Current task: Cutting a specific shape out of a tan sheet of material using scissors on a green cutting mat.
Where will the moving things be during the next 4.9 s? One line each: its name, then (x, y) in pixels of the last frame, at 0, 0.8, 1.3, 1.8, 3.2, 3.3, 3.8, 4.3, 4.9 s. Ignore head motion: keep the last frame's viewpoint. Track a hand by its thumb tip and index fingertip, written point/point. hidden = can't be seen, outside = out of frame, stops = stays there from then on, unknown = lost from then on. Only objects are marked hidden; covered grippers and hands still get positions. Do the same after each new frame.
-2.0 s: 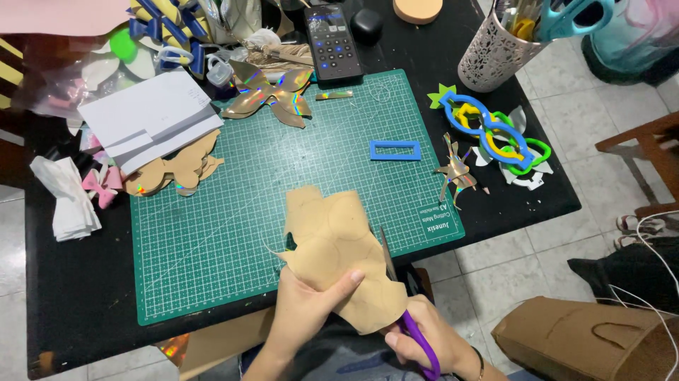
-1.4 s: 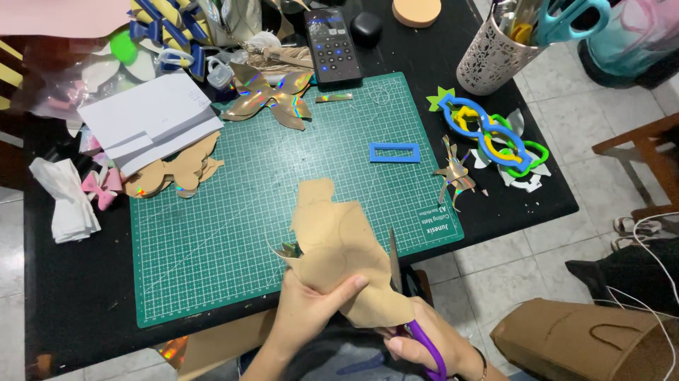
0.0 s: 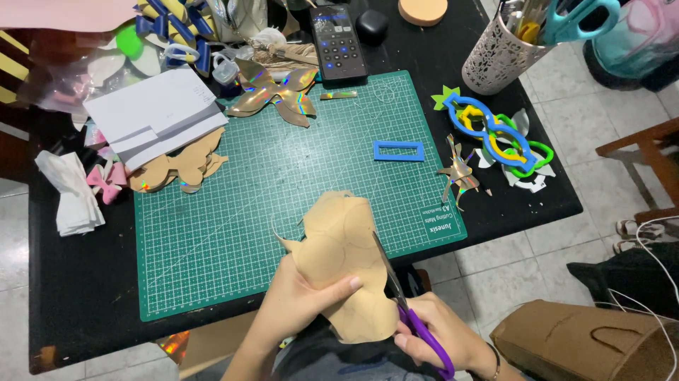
purple-handled scissors: (406, 309) (410, 309) (403, 300) (367, 288) (376, 294) (376, 295) (380, 296) (378, 293) (376, 300)
large tan sheet: (345, 262) (348, 266) (343, 261) (318, 241) (323, 238) (323, 238) (324, 241) (325, 244) (344, 242)
left hand: (362, 281)/(361, 257) (364, 287)/(361, 266) (301, 250)/(330, 214) (337, 259)/(332, 241) (309, 264)/(308, 260) (310, 264)/(308, 259) (313, 269)/(311, 255) (320, 273)/(318, 248) (332, 271)/(333, 279)
right hand: (393, 338)/(415, 335) (396, 340)/(417, 335) (384, 335)/(404, 333) (346, 309)/(355, 305) (381, 342)/(391, 313) (381, 341)/(392, 314) (380, 341)/(401, 315) (381, 339)/(399, 315) (374, 341)/(391, 322)

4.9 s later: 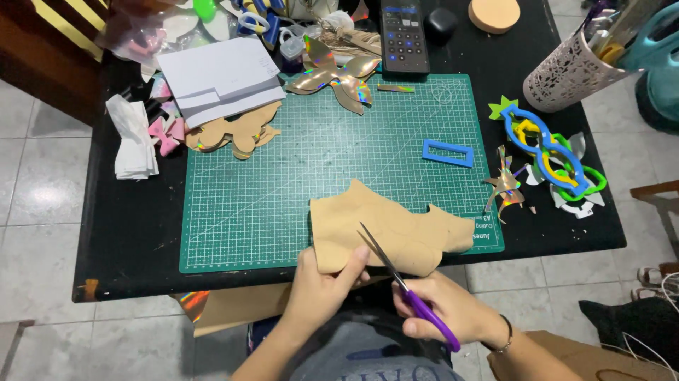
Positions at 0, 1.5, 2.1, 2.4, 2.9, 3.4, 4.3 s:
purple-handled scissors: (406, 291) (384, 295) (386, 293) (385, 293) (391, 311) (383, 298) (375, 295)
large tan sheet: (382, 230) (378, 225) (379, 228) (379, 228) (376, 232) (355, 237) (351, 229)
left hand: (367, 255)/(364, 264) (371, 263)/(372, 289) (370, 268)/(371, 281) (373, 269)/(370, 290) (350, 255)/(342, 288) (350, 266)/(337, 285) (344, 259)/(337, 275)
right hand: (403, 328)/(416, 316) (373, 320)/(376, 326) (375, 317)/(381, 323) (372, 316)/(379, 323) (402, 351)/(392, 346) (399, 339)/(387, 334) (390, 329)/(377, 329)

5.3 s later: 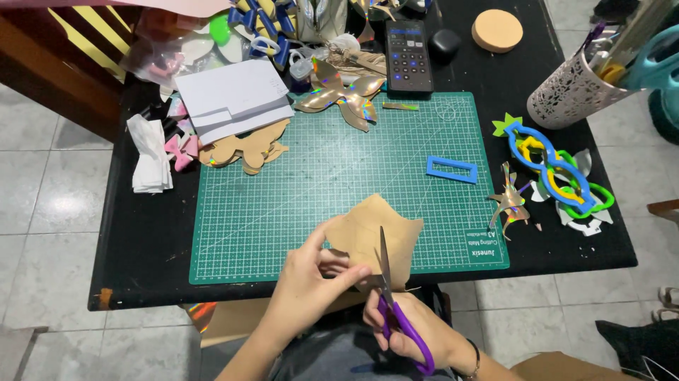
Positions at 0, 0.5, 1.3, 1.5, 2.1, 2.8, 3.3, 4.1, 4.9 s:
purple-handled scissors: (389, 303) (392, 303) (402, 306) (405, 308) (408, 309) (414, 311) (415, 309) (390, 306) (388, 306)
large tan sheet: (377, 237) (381, 238) (395, 247) (397, 250) (404, 258) (404, 263) (405, 261) (395, 258) (394, 257)
left hand: (369, 272)/(352, 222) (368, 275)/(354, 222) (375, 278)/(373, 222) (376, 280)/(375, 223) (381, 287)/(388, 223) (381, 290)/(387, 219) (382, 283)/(376, 237) (376, 265)/(372, 273) (377, 269)/(372, 279)
right hand: (394, 340)/(384, 327) (396, 340)/(395, 335) (404, 347)/(405, 334) (413, 350)/(411, 336) (420, 353)/(413, 334) (415, 354)/(428, 336) (412, 350)/(430, 336) (386, 341)/(385, 334) (383, 338)/(388, 333)

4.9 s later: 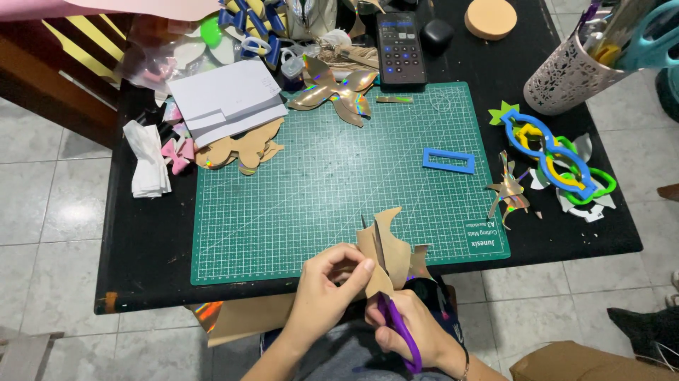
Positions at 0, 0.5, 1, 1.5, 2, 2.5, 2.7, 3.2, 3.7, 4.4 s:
purple-handled scissors: (385, 300) (386, 297) (391, 295) (391, 296) (392, 296) (397, 294) (398, 295) (400, 294) (405, 295) (408, 283)
large tan sheet: (389, 251) (391, 251) (398, 246) (398, 247) (399, 248) (402, 250) (403, 252) (408, 253) (406, 254) (399, 250)
left hand: (372, 263)/(368, 273) (371, 245)/(365, 245) (371, 248)/(359, 258) (371, 250)/(360, 260) (371, 251)/(362, 260) (372, 253)/(360, 264) (371, 254)/(360, 264) (381, 250)/(382, 262) (380, 252)/(379, 265) (378, 242)/(376, 253)
right hand: (379, 331)/(387, 327) (378, 329)/(387, 328) (389, 328)/(385, 325) (388, 328)/(385, 325) (389, 325)/(386, 324) (393, 322)/(390, 321) (392, 325)/(396, 325) (400, 326)/(395, 319) (404, 329)/(411, 324) (402, 317)/(421, 311)

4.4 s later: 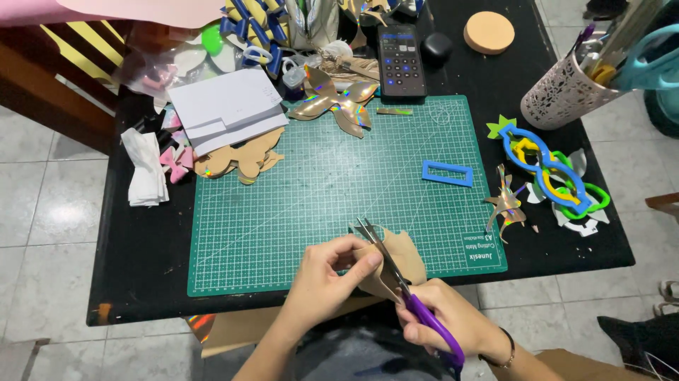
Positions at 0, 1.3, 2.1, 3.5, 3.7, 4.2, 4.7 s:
purple-handled scissors: (408, 296) (422, 179) (454, 253) (439, 274) (439, 274) (438, 276) (446, 272)
large tan sheet: (399, 261) (389, 200) stops
small tan bow-shaped cutout: hidden (375, 196) (398, 202) (399, 217) (399, 216) (418, 220) (439, 234)
left hand: (380, 255)/(377, 265) (387, 215)/(373, 177) (420, 206)/(424, 208) (421, 221)/(417, 235) (422, 221)/(417, 236) (408, 205)/(407, 206) (443, 228)/(439, 234)
right hand: (403, 331)/(421, 324) (395, 211)/(396, 210) (450, 284)/(434, 279) (424, 302)/(434, 300) (423, 302)/(434, 302) (424, 303)/(437, 304) (437, 301)/(435, 300)

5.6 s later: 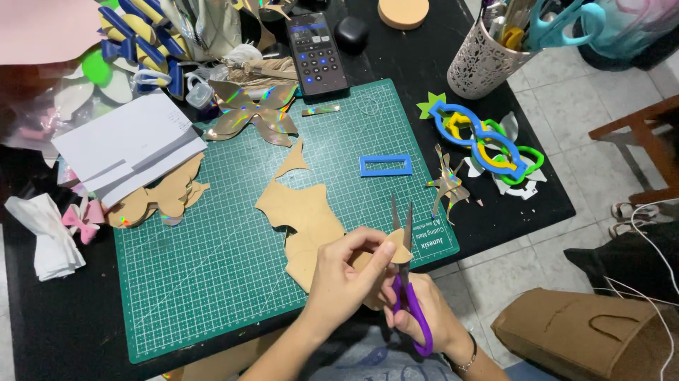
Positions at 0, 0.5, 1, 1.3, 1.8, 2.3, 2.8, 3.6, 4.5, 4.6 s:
purple-handled scissors: (404, 278) (404, 278) (435, 253) (402, 222) (454, 182) (486, 231) (447, 265) (386, 243) (390, 310) (387, 325)
large tan sheet: (312, 235) (312, 235) (312, 235) (312, 235) (312, 235) (312, 235) (322, 260) (293, 232) (301, 231) (302, 227)
small tan bow-shaped cutout: (393, 249) (394, 247) (369, 240) (303, 269) (236, 158) (259, 97) (248, 100) stops
left hand: (392, 245)/(392, 253) (393, 241)/(394, 250) (372, 238)/(375, 244) (302, 271)/(307, 266) (237, 166)/(242, 162) (260, 125)/(267, 111) (289, 235)/(295, 187) (327, 248)/(327, 238) (353, 256)/(344, 234) (357, 253)/(345, 234)
right hand: (400, 317)/(394, 316) (393, 308)/(403, 311) (403, 272)/(420, 280) (386, 241)/(396, 229) (443, 188)/(446, 179) (460, 246)/(463, 245) (423, 282)/(429, 285) (356, 275)/(367, 265) (386, 363)/(381, 335) (385, 373)/(378, 345)

